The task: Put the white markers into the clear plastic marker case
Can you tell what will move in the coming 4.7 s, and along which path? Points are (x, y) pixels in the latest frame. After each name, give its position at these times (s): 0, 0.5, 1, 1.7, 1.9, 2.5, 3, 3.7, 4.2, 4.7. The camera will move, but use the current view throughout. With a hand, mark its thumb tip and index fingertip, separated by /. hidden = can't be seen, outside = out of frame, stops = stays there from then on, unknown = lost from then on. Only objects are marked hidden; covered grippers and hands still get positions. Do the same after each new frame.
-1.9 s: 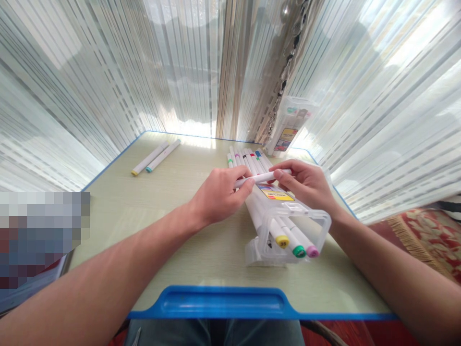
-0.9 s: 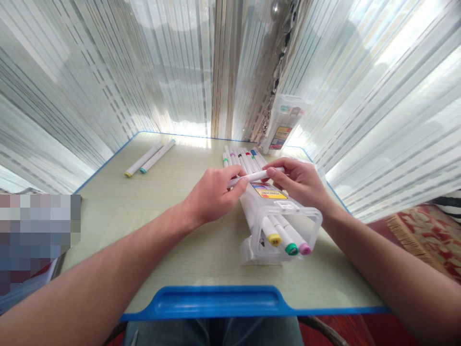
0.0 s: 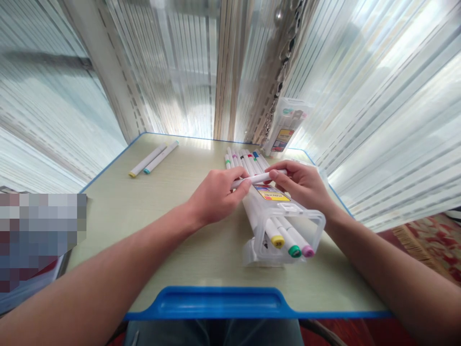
white marker with red caps: (256, 178) (256, 178) (256, 179) (257, 178) (257, 178) (258, 178) (262, 163) (257, 158) stops
left hand: (250, 183)/(247, 189) (251, 183)/(248, 189) (251, 183)/(248, 189) (251, 183)/(248, 189) (251, 183)/(248, 189) (251, 183)/(249, 189) (238, 163)/(240, 166) (229, 155)/(233, 157) (228, 156)/(233, 157) (229, 157)/(229, 157)
right hand: (268, 172)/(267, 176) (267, 173)/(267, 176) (268, 172)/(268, 176) (268, 172)/(268, 175) (269, 172)/(267, 176) (269, 173)/(268, 176) (289, 158)/(281, 159) stops

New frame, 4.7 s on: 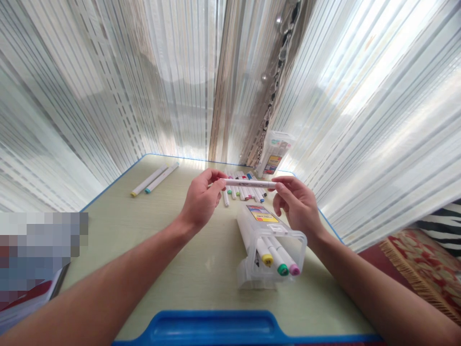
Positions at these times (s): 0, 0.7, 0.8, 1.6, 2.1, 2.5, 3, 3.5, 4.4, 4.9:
white marker with red caps: (250, 183) (249, 182) (250, 182) (257, 187) (260, 191) (247, 172) (228, 178) (245, 179) (250, 181) (328, 228)
left hand: (226, 181)/(226, 181) (224, 170)/(226, 178) (225, 171)/(226, 178) (249, 194)/(243, 183) (254, 202)/(251, 188) (216, 166)/(217, 167) (212, 168)/(219, 166) (224, 171)/(220, 170) (230, 176)/(228, 175) (227, 181)/(229, 175)
right hand: (276, 184)/(273, 184) (274, 186)/(270, 184) (276, 184)/(270, 190) (273, 183)/(267, 191) (271, 183)/(266, 190) (283, 181)/(271, 184) (287, 178)/(275, 184) (302, 173)/(274, 180) (290, 189)/(283, 182) (418, 285)/outside

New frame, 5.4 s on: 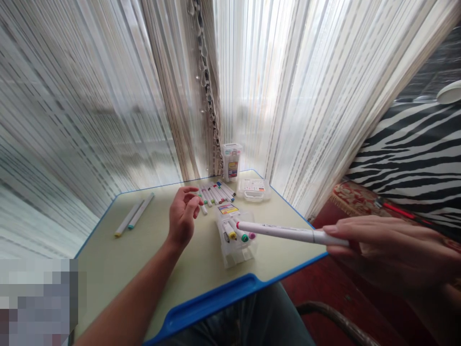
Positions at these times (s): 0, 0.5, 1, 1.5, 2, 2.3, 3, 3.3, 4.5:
white marker with red caps: (288, 234) (265, 229) (240, 227) (236, 227) (239, 233) stops
left hand: (199, 198)/(199, 192) (206, 202)/(210, 201) (213, 207)/(217, 207) (214, 207)/(219, 208) (214, 206)/(221, 209) (214, 205)/(219, 211) (196, 202)/(184, 218) (194, 201)/(180, 217) (147, 208)/(141, 207)
right hand: (327, 242)/(326, 235) (283, 240)/(284, 232) (249, 249)/(250, 240) (242, 244)/(243, 238) (247, 238)/(247, 232) (243, 170)/(247, 179) (231, 189)/(243, 196) (233, 189)/(244, 197) (239, 186)/(250, 193)

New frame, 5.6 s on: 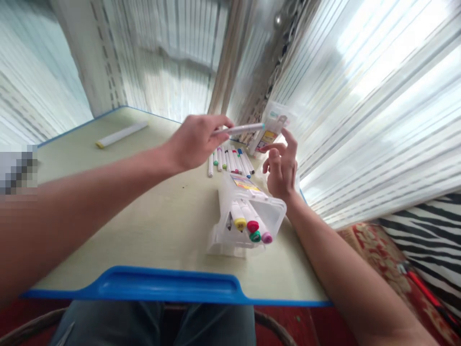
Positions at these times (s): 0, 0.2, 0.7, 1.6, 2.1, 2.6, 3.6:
white marker with light blue caps: (238, 130) (246, 142) (237, 155) stops
left hand: (227, 137)/(232, 131) (230, 145)/(238, 141) (219, 157)/(227, 154) (223, 158)/(223, 156) (221, 157)/(224, 157) (221, 155)/(223, 155) (218, 160)/(225, 158)
right hand: (271, 150)/(276, 132) (269, 153)/(270, 136) (255, 159)/(256, 155) (260, 152)/(259, 157) stops

